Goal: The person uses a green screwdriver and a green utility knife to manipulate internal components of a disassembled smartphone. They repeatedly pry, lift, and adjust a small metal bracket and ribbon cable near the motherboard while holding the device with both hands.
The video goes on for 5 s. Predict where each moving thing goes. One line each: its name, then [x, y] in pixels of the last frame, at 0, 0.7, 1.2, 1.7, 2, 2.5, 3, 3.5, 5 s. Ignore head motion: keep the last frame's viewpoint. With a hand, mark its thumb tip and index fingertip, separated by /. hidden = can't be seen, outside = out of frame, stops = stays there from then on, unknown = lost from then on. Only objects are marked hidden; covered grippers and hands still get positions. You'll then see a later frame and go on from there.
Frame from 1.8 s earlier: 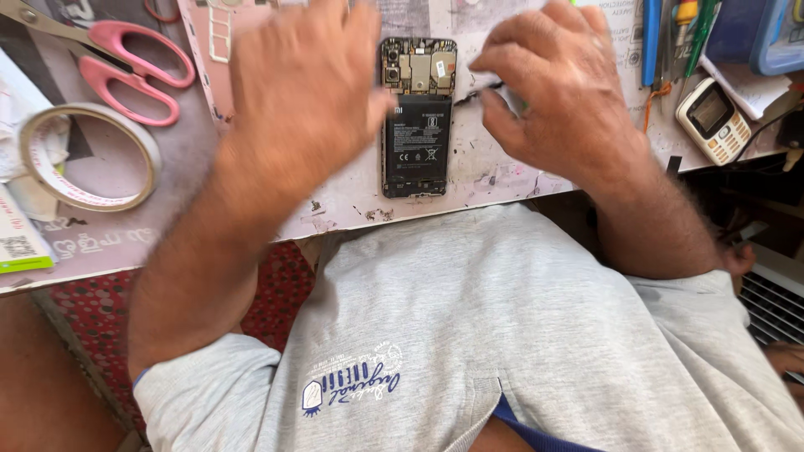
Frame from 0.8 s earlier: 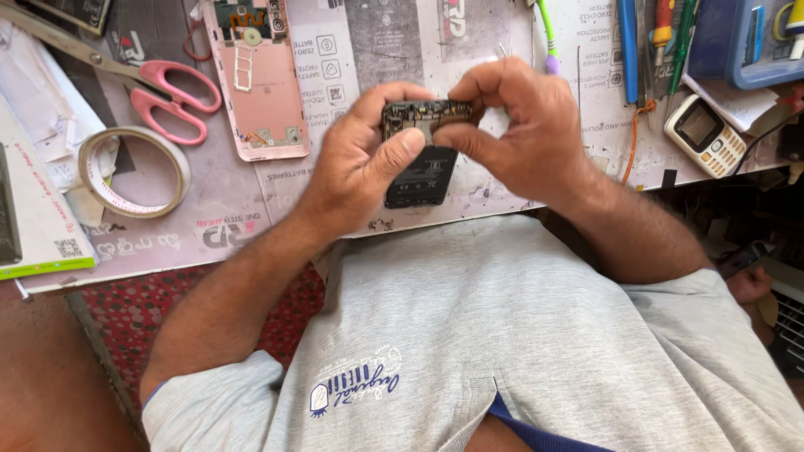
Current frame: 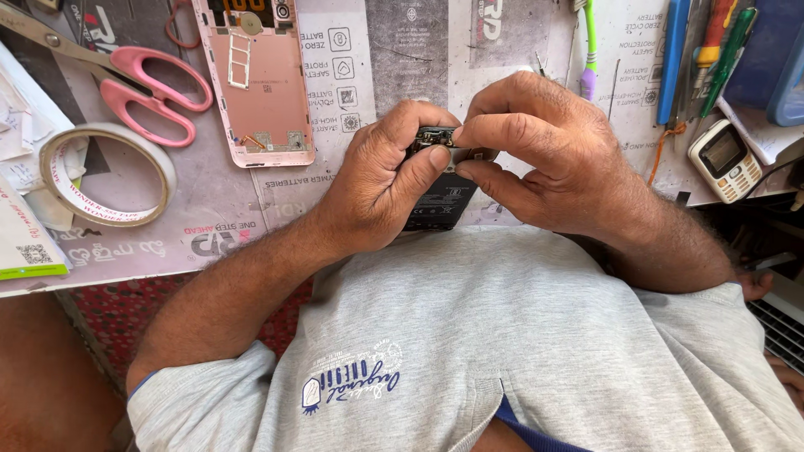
yellow-green metal screwdriver: hidden [556, 90] [556, 90] [571, 117] [580, 134] [576, 105] [565, 104] [562, 108] [557, 123]
left hand: [447, 152]/[455, 139] [448, 163]/[453, 158] [414, 142]/[418, 142] [435, 155]/[436, 150] [439, 156]/[439, 150] [440, 160]/[441, 146] [442, 162]/[444, 145] [444, 164]/[446, 148] [440, 167]/[440, 158]
right hand: [457, 167]/[463, 135] [453, 185]/[474, 136] [571, 109]/[586, 92] [560, 110]/[551, 74] [572, 139]/[576, 104] [531, 139]/[533, 101] [530, 129]/[532, 98] [528, 132]/[530, 102] [518, 146]/[520, 120]

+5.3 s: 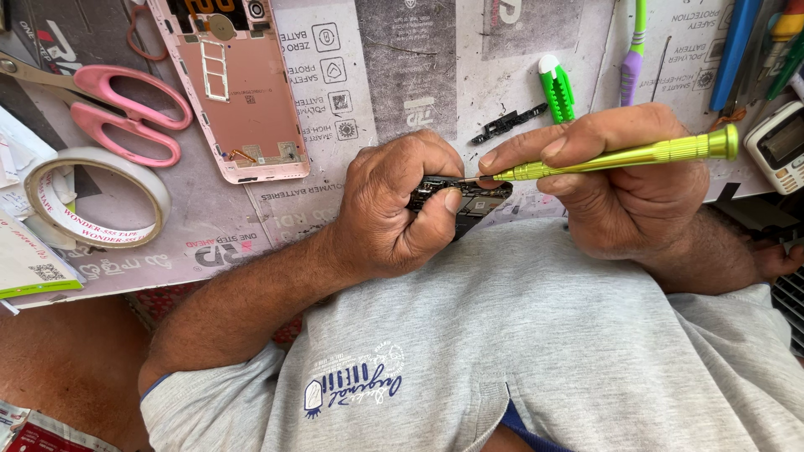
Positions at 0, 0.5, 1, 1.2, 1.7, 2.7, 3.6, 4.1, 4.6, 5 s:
yellow-green metal screwdriver: [605, 159] [603, 169] [604, 169] [603, 169] [592, 174] [600, 181] [585, 209] [584, 206] [574, 207] [566, 211]
left hand: [451, 190]/[449, 178] [448, 191]/[445, 179] [445, 195]/[446, 183] [446, 194]/[447, 182] [448, 192]/[447, 186] [443, 187]/[443, 183] [429, 191]/[435, 175] [428, 189]/[438, 173] [440, 177]/[438, 174] [442, 176]/[440, 174]
right hand: [555, 184]/[557, 147] [552, 183]/[553, 149] [552, 189]/[553, 157] [547, 187]/[550, 156] [534, 194]/[544, 164] [549, 199]/[560, 160] [535, 210]/[543, 189] [534, 206]/[542, 187] [521, 207]/[531, 185] [512, 201]/[527, 180]

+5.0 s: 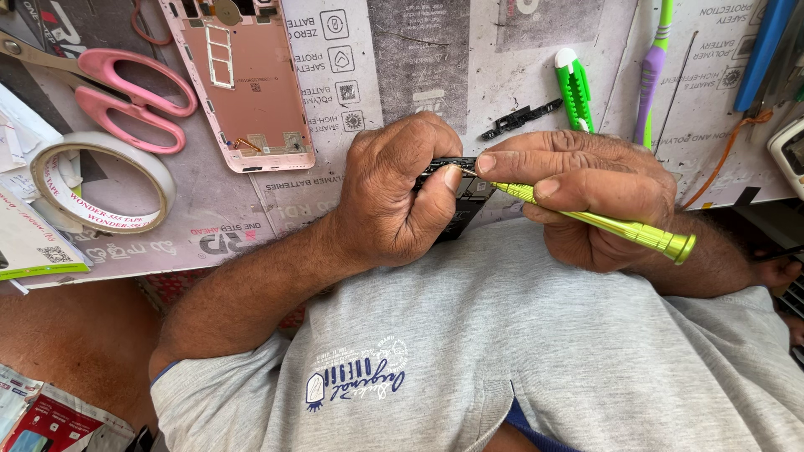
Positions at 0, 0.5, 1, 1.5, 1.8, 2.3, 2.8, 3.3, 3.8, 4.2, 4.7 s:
disassembled black smartphone: [465, 193] [469, 194] [468, 189] [464, 184] [464, 184] [466, 205] [459, 196] [459, 193] [437, 223] [492, 257] [442, 274]
yellow-green metal screwdriver: [582, 215] [601, 194] [649, 168] [599, 189] [605, 188] [626, 235] [596, 251] [590, 253] [717, 148] [688, 97] [665, 76]
green utility knife: [575, 95] [575, 95] [575, 95] [575, 95] [575, 95] [575, 95] [575, 95] [575, 95] [575, 95] [575, 95] [586, 195]
left hand: [451, 171]/[449, 170] [447, 173]/[449, 171] [448, 171]/[461, 146] [450, 155]/[463, 126] [451, 159]/[461, 135] [457, 199]/[460, 176] [460, 186]/[461, 159] [458, 176]/[459, 147] [435, 204]/[437, 177] [483, 260]/[494, 226] [431, 263]/[430, 229]
right hand: [524, 202]/[541, 181] [550, 184]/[557, 167] [600, 176]/[593, 138] [545, 180]/[564, 158] [552, 178]/[567, 154] [587, 214]/[531, 183] [534, 204]/[565, 194] [517, 219]/[555, 205] [652, 139]/[740, 96] [644, 110]/[705, 58] [576, 189]/[588, 146]

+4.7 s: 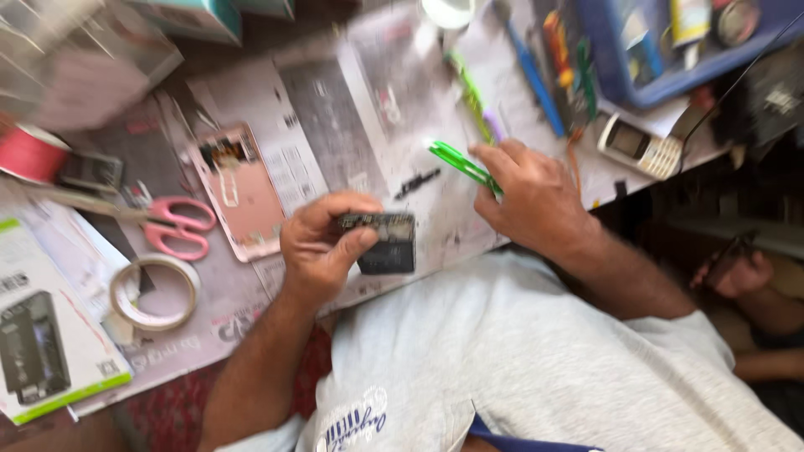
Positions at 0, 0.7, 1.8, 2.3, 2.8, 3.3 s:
disassembled black smartphone: [384, 242] [390, 226] [406, 186] stops
green utility knife: [470, 169] [550, 244] [457, 107] [469, 103] [477, 100] [475, 99]
left hand: [373, 232]/[370, 210] [382, 239]/[388, 218] [402, 174]/[404, 154] stops
right hand: [484, 186]/[477, 151] [554, 220]/[523, 202] [477, 156]/[467, 131] [482, 147]/[474, 128] [488, 142]/[482, 123] [490, 142]/[482, 125]

